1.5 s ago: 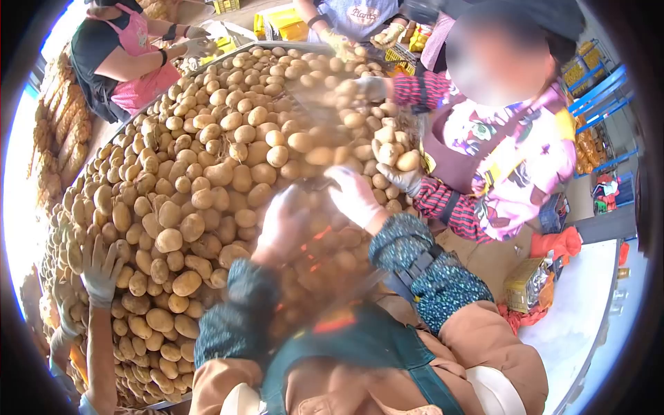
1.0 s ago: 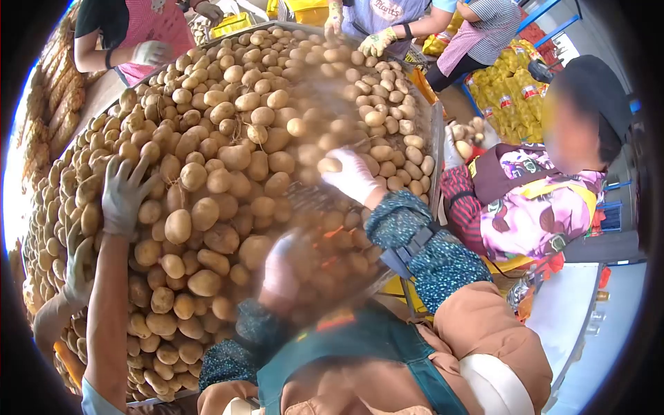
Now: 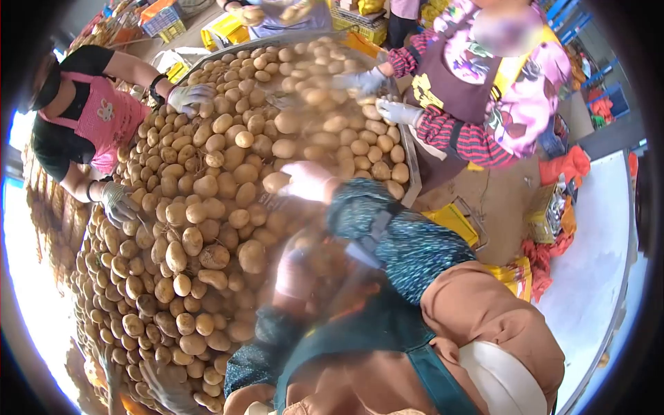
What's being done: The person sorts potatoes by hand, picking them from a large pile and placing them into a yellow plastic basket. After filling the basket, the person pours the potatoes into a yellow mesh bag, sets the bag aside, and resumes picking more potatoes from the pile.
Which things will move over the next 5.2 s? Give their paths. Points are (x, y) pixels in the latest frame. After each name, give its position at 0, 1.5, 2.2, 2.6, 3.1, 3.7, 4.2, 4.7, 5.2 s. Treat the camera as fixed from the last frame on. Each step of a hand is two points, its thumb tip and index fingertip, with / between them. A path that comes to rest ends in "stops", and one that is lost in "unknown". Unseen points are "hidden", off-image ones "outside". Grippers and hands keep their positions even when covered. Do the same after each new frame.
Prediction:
smooth tan potato: (277, 183) (469, 351) hidden hidden hidden hidden hidden hidden hidden
small brown potato: (324, 257) (440, 267) hidden hidden hidden hidden hidden hidden hidden
round tan potato: hidden hidden hidden hidden (258, 267) (265, 298) (250, 296) (262, 301) (252, 297)
oblong tan potato: hidden hidden hidden hidden (288, 220) (262, 258) (236, 261) (248, 265) (240, 263)
pale oval potato: hidden hidden hidden hidden hidden hidden (261, 196) (271, 189) (317, 176)
left hand: (303, 246)/(310, 231) (443, 258)/(444, 253) (345, 251)/(335, 237) (271, 259)/(244, 241) (241, 266)/(262, 253) (237, 269)/(281, 254) (224, 271)/(252, 252) (238, 279)/(253, 259) (230, 275)/(250, 252)
right hand: (281, 192)/(286, 174) (480, 340)/(475, 338) (432, 239)/(427, 232) (279, 233)/(273, 208) (303, 233)/(291, 206) (268, 250)/(263, 240) (265, 208)/(267, 188) (269, 177)/(267, 182) (302, 164)/(301, 164)

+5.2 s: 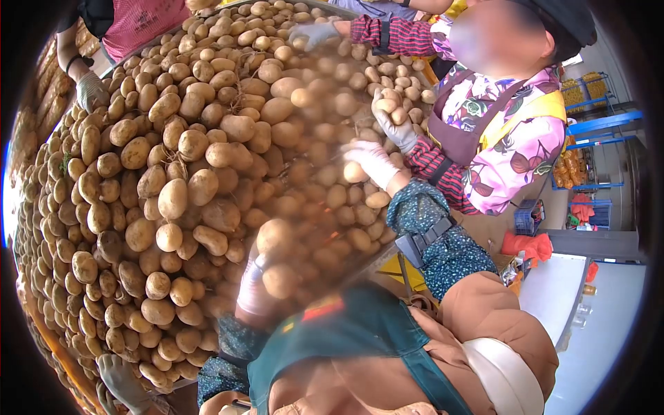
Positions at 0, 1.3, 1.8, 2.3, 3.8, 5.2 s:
round tan potato: (280, 280) (419, 295) (418, 286) hidden hidden hidden
oblong tan potato: (276, 239) (434, 275) (436, 268) hidden hidden hidden
pale oval potato: (355, 171) (429, 297) hidden hidden hidden hidden
left hand: (269, 251)/(284, 227) (436, 272)/(431, 276) (432, 268)/(426, 274) (422, 277)/(422, 277) (379, 266)/(381, 243) (374, 263)/(381, 243)
right hand: (346, 154)/(342, 153) (440, 282)/(428, 281) (438, 288)/(427, 287) (427, 295)/(420, 295) (411, 261)/(410, 261) (387, 251)/(382, 254)

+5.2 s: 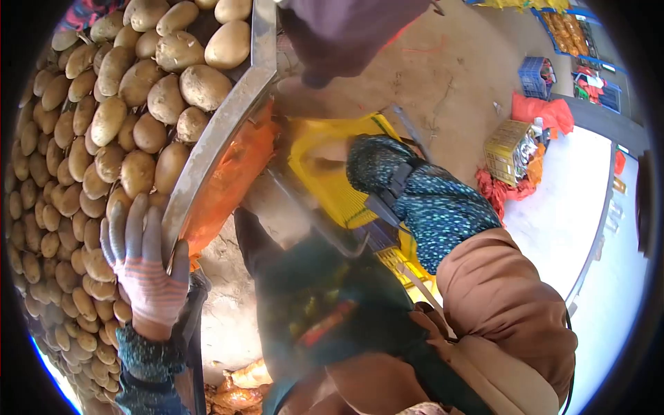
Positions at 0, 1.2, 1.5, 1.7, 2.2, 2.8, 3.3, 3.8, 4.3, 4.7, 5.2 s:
small pale potato: hidden (373, 220) (376, 176) hidden hidden hidden hidden hidden hidden hidden hidden
small yellowish potato: hidden hidden hidden hidden hidden hidden hidden (60, 275) (112, 294) (112, 273) (113, 249)
pair of golden potatoes: hidden hidden hidden hidden hidden hidden hidden hidden (90, 339) (81, 345) (68, 355)
left hand: (171, 244)/(150, 206) (173, 263)/(147, 217) (166, 271)/(134, 232) (112, 332)/(85, 317) (122, 345)/(101, 330) (85, 316)/(70, 296) (88, 366)/(94, 361) (117, 344)/(105, 325) (102, 353)/(71, 319) (106, 325)/(79, 287) unknown
right hand: (309, 152)/(305, 158) (409, 237)/(362, 205) (373, 172)/(391, 153) (174, 271)/(167, 226) (96, 290)/(89, 283) (97, 273)/(89, 265) (38, 236)/(23, 216) (70, 279)/(49, 264) (89, 268)/(92, 267) (125, 265)/(119, 222) (82, 246)/(87, 209)

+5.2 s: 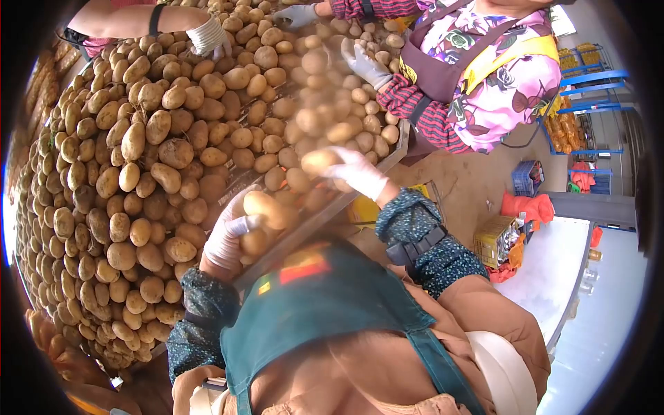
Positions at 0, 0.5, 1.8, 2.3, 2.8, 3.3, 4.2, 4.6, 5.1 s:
small yellowish potato: (342, 183) (407, 238) hidden hidden hidden hidden hidden hidden hidden
long tan potato: (321, 161) (399, 210) hidden hidden hidden hidden hidden hidden hidden
pair of golden potatoes: (261, 216) (356, 219) hidden hidden hidden hidden hidden hidden hidden
left hand: (261, 218)/(266, 189) (357, 190)/(367, 191) (303, 236)/(306, 225) (314, 237)/(317, 220) (309, 235)/(308, 206) (290, 215)/(287, 200) (291, 236)/(296, 221) (292, 214)/(288, 200) (256, 231)/(241, 202)
right hand: (321, 171)/(315, 159) (411, 219)/(388, 206) (329, 157)/(345, 137) (328, 163)/(339, 143) (310, 212)/(320, 165) (311, 157)/(323, 136) (323, 162)/(332, 143) (344, 162)/(355, 140) (307, 217)/(314, 171)

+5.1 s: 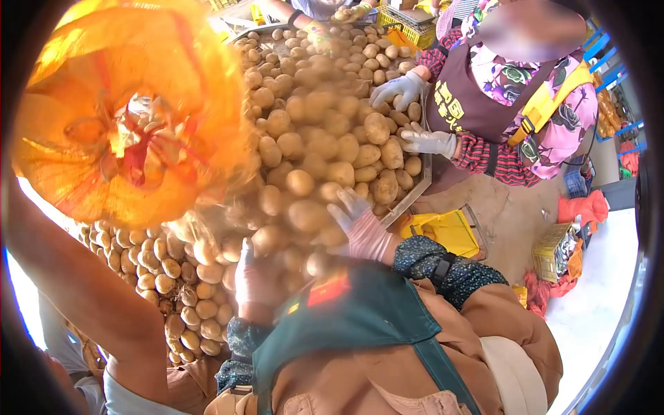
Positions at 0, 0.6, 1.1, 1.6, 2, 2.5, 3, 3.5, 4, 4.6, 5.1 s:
large oval potato: (308, 216) (308, 216) (308, 216) (302, 204) (350, 206) (385, 241) (453, 255) hidden hidden hidden hidden
large golden potato: hidden hidden hidden hidden (287, 267) (353, 255) (436, 258) hidden hidden hidden hidden
round golden potato: hidden hidden hidden hidden hidden hidden (333, 227) (333, 227) (364, 218) (382, 187) hidden
round tan potato: hidden hidden hidden hidden hidden hidden hidden (309, 258) (296, 275) (304, 272) (311, 269)
left hand: (280, 263)/(268, 238) (274, 262)/(274, 245) (285, 281)/(276, 274) (303, 274)/(278, 237) (279, 270)/(277, 243) (347, 259)/(346, 233) (337, 272)/(319, 248) (322, 267)/(311, 245) (274, 267)/(293, 259) (316, 241)/(296, 211) (304, 247)/(298, 224)
right hand: (331, 249)/(330, 205) (328, 246)/(328, 201) (348, 216)/(349, 189) (303, 212)/(293, 177) (368, 212)/(343, 195) (417, 245)/(384, 231) (470, 249)/(450, 241) (376, 243)/(377, 218) (362, 203)/(356, 202) (382, 202)/(388, 172) (386, 205)/(396, 175)

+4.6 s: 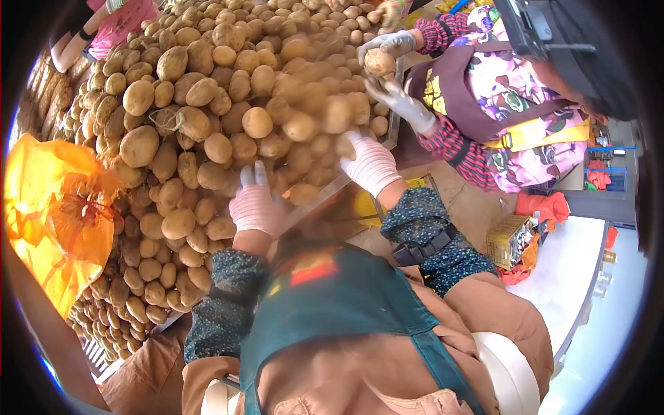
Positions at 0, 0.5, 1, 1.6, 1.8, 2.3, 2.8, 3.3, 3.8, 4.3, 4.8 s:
round golden potato: (345, 146) hidden hidden (406, 240) (414, 249) hidden hidden hidden hidden hidden hidden
round tan potato: (260, 225) (268, 222) (280, 225) (350, 227) (366, 232) hidden hidden hidden hidden hidden hidden
rough tan potato: hidden (265, 188) (285, 191) (366, 200) (381, 214) hidden hidden hidden hidden hidden hidden
plump pale potato: hidden hidden (342, 156) (411, 211) (425, 224) (410, 210) hidden hidden hidden hidden hidden
oval yellow potato: hidden hidden hidden hidden hidden hidden hidden (310, 123) (302, 130) (323, 135) (339, 151)
tapered tan potato: hidden hidden hidden hidden hidden hidden hidden (346, 150) (322, 153) (337, 177) (357, 198)
left hand: (273, 194)/(256, 162) (262, 198)/(257, 175) (268, 198)/(286, 190) (359, 199)/(367, 194) (377, 207)/(380, 209) (370, 204)/(369, 197) (320, 171)/(299, 147) (297, 174)/(305, 154) (287, 151)/(307, 154) (305, 162)/(316, 158) (290, 151)/(320, 152)
right hand: (344, 160)/(354, 132) (348, 164)/(360, 136) (343, 170)/(353, 143) (420, 227)/(406, 200) (428, 231)/(418, 222) (419, 208)/(423, 201) (342, 159)/(345, 133) (346, 132)/(343, 121) (302, 132)/(306, 125) (332, 146)/(326, 133) (357, 161)/(327, 152)

